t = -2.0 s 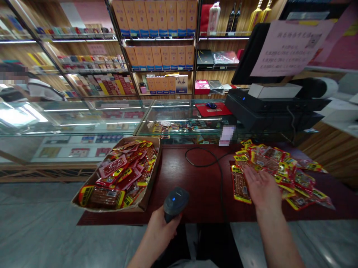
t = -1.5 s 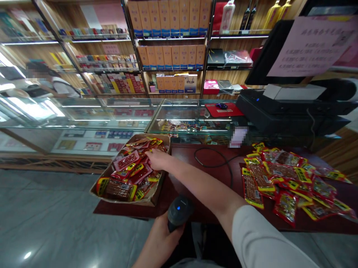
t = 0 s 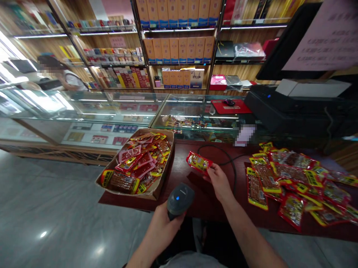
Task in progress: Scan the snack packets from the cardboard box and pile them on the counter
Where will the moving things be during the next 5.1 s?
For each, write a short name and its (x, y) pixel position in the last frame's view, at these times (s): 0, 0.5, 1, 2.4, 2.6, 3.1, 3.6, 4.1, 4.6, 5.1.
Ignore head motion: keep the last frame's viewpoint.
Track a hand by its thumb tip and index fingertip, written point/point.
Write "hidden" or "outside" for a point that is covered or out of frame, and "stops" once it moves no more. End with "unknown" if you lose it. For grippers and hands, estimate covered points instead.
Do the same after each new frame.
gray handheld barcode scanner: (180, 199) (189, 199) (192, 204) (198, 202) (195, 205) (175, 213) (180, 211) (186, 203) (194, 203) (194, 204)
small red snack packet: (199, 162) (220, 182) (218, 176) (303, 165) (308, 176) stops
small red snack packet: hidden hidden hidden hidden hidden hidden (144, 171) (207, 173) (216, 184) (220, 185)
left hand: (184, 213)/(183, 215) (186, 212)/(191, 210) (187, 219)/(194, 216) (195, 217)/(201, 214) (190, 222)/(198, 217) (171, 234)/(180, 226) (175, 230)/(187, 219) (185, 218)/(190, 216) (194, 217)/(197, 215) (192, 218)/(196, 216)
right hand: (207, 167)/(208, 165) (222, 176)/(221, 167) (221, 170)/(219, 167) (291, 163)/(291, 159) (223, 155)/(220, 149) (125, 170)/(123, 151) (154, 176)/(153, 174) (209, 174)/(208, 169) (214, 184)/(213, 178) (220, 185)/(218, 178)

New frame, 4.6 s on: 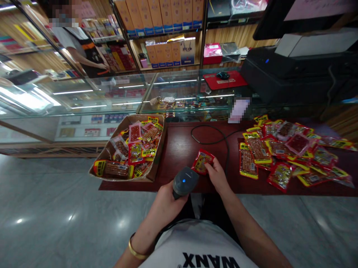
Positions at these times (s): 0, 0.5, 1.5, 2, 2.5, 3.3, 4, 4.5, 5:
gray handheld barcode scanner: (185, 182) (185, 183) (179, 181) (173, 171) (188, 185) (192, 181) (183, 182) (171, 185) (182, 180)
small red snack packet: (203, 162) (207, 163) (210, 180) (193, 172) (209, 152) (208, 153) (282, 148) stops
long yellow-edged snack packet: hidden hidden hidden hidden hidden hidden (146, 138) (145, 140) (201, 150)
left hand: (185, 194)/(188, 192) (184, 195)/(187, 193) (185, 191)/(184, 188) (182, 180)/(180, 183) (186, 198)/(190, 196) (189, 194)/(193, 191) (179, 195)/(185, 190) (169, 198)/(175, 192) (181, 193)/(186, 188)
right hand: (205, 163)/(204, 157) (210, 163)/(209, 157) (207, 177)/(203, 165) (199, 171)/(197, 167) (215, 150)/(212, 149) (216, 151)/(214, 150) (205, 131)/(204, 124) (149, 141)/(144, 136) (207, 153)/(210, 149)

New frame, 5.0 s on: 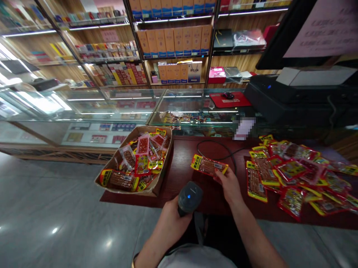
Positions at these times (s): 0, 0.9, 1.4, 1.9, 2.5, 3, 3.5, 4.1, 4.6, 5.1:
gray handheld barcode scanner: (190, 197) (196, 194) (197, 192) (193, 194) (173, 199) (179, 196) (186, 192) (186, 194) (189, 194) (190, 195)
long yellow-edged snack packet: (209, 166) (208, 168) (212, 166) (248, 166) (305, 168) (305, 168) (305, 168) (305, 168) (305, 168) hidden
narrow clear snack packet: hidden (154, 149) (154, 149) (154, 149) (152, 149) (195, 155) (206, 176) (205, 176) (226, 166) (304, 157)
left hand: (189, 212)/(194, 206) (196, 207)/(197, 210) (197, 207)/(199, 208) (195, 208)/(197, 208) (174, 215)/(177, 214) (181, 210)/(183, 210) (187, 205)/(190, 201) (186, 207)/(189, 205) (189, 205)/(191, 205) (189, 206)/(193, 205)

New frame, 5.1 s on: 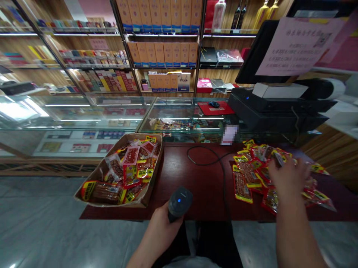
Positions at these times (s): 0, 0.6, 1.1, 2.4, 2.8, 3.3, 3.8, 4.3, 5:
gray handheld barcode scanner: (180, 203) (165, 212) (168, 210) (185, 205) (184, 205) (182, 207) (183, 204) (181, 205) (165, 213)
narrow clear snack packet: (279, 159) (284, 166) stops
small red snack packet: (131, 155) (130, 157) (163, 158) (205, 174) (202, 175) (199, 176) (200, 176) (267, 162) (267, 162)
left hand: (180, 214)/(183, 212) (163, 228)/(169, 220) (167, 227)/(172, 221) (184, 219)/(189, 214) (179, 221)/(186, 214) (177, 224)/(185, 217) (179, 220)/(186, 215) (178, 219)/(184, 214) (161, 233)/(170, 222)
right hand: (271, 157)/(283, 152) (137, 164)/(125, 150) (163, 158)/(159, 158) (206, 177)/(206, 175) unknown

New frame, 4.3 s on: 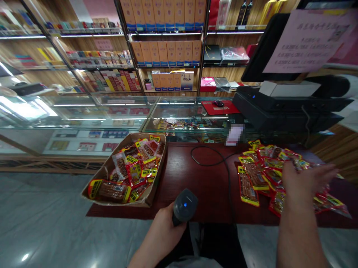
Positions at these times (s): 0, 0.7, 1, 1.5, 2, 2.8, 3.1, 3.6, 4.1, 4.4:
gray handheld barcode scanner: (185, 205) (169, 214) (176, 214) (184, 206) (182, 200) (182, 201) (185, 200) (181, 204) (163, 212) (177, 207)
long yellow-edged snack packet: hidden (148, 169) (174, 169) (202, 180) (202, 175) (202, 176) (233, 163) (240, 170) (247, 177) (247, 177)
small red snack packet: hidden hidden (143, 182) (143, 182) (143, 182) (143, 182) (143, 182) (143, 182) (140, 182) (197, 168)
left hand: (182, 220)/(189, 215) (165, 234)/(174, 222) (172, 230)/(181, 219) (183, 220)/(188, 215) (186, 214)/(184, 216) (186, 214)/(184, 216) (188, 212)/(187, 216) (180, 218)/(181, 219) (165, 231)/(166, 232) (177, 222)/(180, 220)
right hand: (280, 157)/(324, 156) (147, 168)/(145, 166) (185, 152)/(182, 152) (214, 177)/(215, 174) (212, 176)/(218, 183) (212, 176)/(219, 183) (247, 170)/(253, 175) (205, 158)/(202, 151) (142, 178)/(141, 170) (198, 169)/(198, 166)

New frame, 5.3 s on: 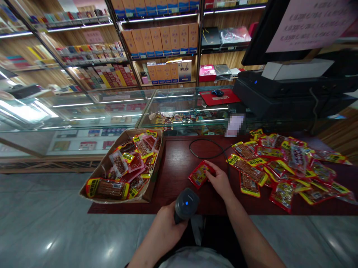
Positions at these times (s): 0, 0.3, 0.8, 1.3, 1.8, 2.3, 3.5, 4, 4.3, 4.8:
gray handheld barcode scanner: (187, 204) (187, 205) (188, 201) (185, 204) (172, 209) (175, 208) (181, 203) (185, 201) (183, 200) (172, 208)
small red snack packet: (200, 174) (199, 174) (204, 169) (270, 146) (262, 157) (262, 157) (262, 157) (262, 157) hidden hidden
small red snack packet: hidden hidden hidden hidden (132, 165) (155, 149) (197, 173) (200, 169) (267, 149) (269, 157)
left hand: (184, 219)/(190, 215) (183, 221)/(190, 216) (186, 216)/(191, 212) (183, 217)/(189, 211) (170, 227)/(178, 216) (172, 225)/(178, 220) (174, 221)/(182, 216) (180, 216)/(187, 211) (180, 214)/(186, 210) (167, 225)/(175, 217)
right hand: (205, 171)/(204, 161) (205, 172)/(204, 161) (212, 166)/(211, 157) (259, 146)/(268, 136) (138, 172)/(131, 159) (167, 149)/(165, 148) (206, 169)/(202, 160) (212, 167)/(210, 158) (275, 153)/(287, 146) (153, 162)/(149, 156)

